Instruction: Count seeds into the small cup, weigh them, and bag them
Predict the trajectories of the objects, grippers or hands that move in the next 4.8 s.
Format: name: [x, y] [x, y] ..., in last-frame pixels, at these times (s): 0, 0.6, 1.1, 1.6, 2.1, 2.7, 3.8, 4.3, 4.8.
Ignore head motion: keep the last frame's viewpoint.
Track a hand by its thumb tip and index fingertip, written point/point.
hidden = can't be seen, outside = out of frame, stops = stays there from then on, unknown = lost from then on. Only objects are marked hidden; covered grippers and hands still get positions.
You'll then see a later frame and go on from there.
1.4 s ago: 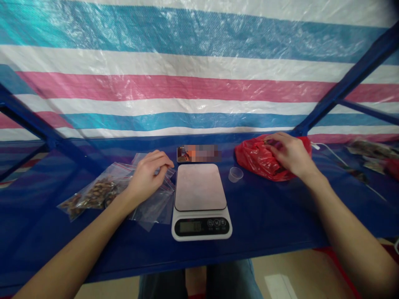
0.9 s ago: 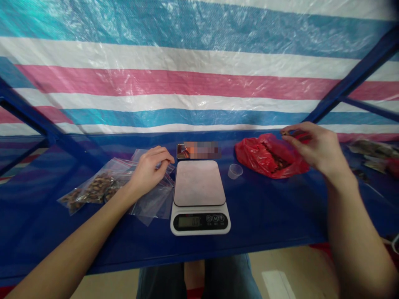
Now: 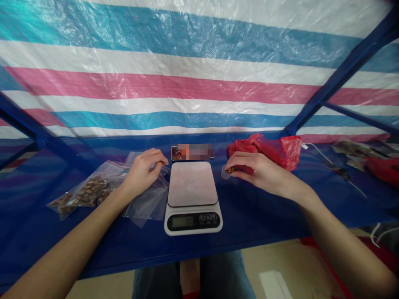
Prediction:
right hand: [230, 172]/[225, 173] [230, 169]/[226, 173] [237, 157]/[230, 162] [248, 182]/[247, 185] [262, 149]/[259, 152] [248, 151]/[236, 145] [245, 148]/[238, 147] unknown

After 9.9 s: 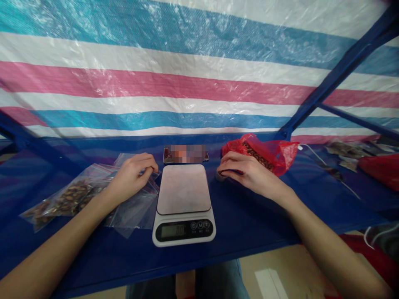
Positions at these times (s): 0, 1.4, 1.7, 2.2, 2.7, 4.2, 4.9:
right hand: [222, 171]/[217, 175] [247, 149]/[242, 150] [256, 139]/[252, 138] [221, 174]/[216, 174] [223, 173]/[219, 172] [223, 169]/[223, 172] [251, 157]/[245, 153]

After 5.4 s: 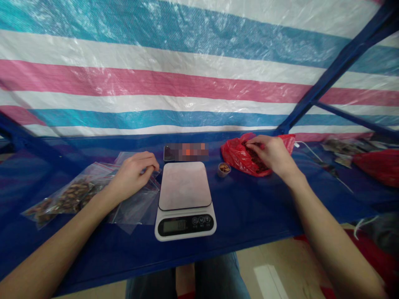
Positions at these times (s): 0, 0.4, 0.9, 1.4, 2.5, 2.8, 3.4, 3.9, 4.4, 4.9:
right hand: [249, 144]/[246, 147] [246, 146]/[243, 151] [225, 160]/[223, 165] [224, 164]/[219, 167] [225, 176]/[218, 159] stops

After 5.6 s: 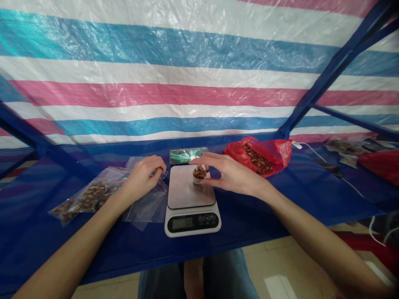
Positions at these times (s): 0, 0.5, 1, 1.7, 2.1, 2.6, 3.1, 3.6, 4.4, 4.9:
small clear plastic cup: [199, 175] [193, 181] stops
small clear zip bag: hidden hidden hidden hidden [153, 180] [154, 176] [140, 159] [180, 163] [184, 158] [188, 154]
left hand: [160, 167]/[164, 175] [159, 167]/[162, 175] [159, 167]/[162, 175] [156, 167]/[160, 174] [156, 183]/[158, 171] [152, 170]/[151, 174] [140, 146]/[141, 146] [183, 160]/[188, 128] [193, 160]/[184, 170] [193, 164]/[191, 168]
right hand: [200, 181]/[188, 165] [219, 147]/[215, 140] [224, 147]/[218, 144] [222, 150]/[215, 146] [223, 150]/[216, 145] [224, 149]/[217, 147] [225, 142]/[217, 139] [180, 153]/[182, 143] [186, 160]/[192, 160] [188, 160]/[194, 160]

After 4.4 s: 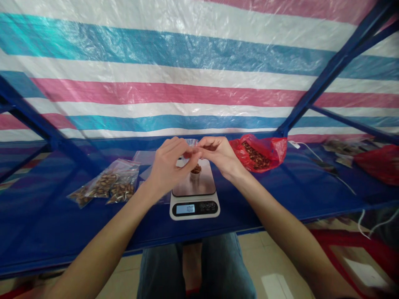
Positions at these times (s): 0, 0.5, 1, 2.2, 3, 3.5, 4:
small clear zip bag: [190, 149] [192, 146] [191, 148] [187, 156] [183, 177] [183, 175] [182, 169]
left hand: [198, 152]/[190, 160] [197, 156]/[194, 160] [181, 148]/[179, 159] [186, 149]/[193, 140] [189, 153]/[191, 151] [189, 155]/[190, 154] [185, 156]/[185, 156]
right hand: [192, 151]/[196, 152] [193, 150]/[198, 152] [194, 148]/[204, 153] [201, 158]/[185, 159] [187, 168]/[180, 167] [191, 170]/[181, 173] [196, 180]/[193, 163]

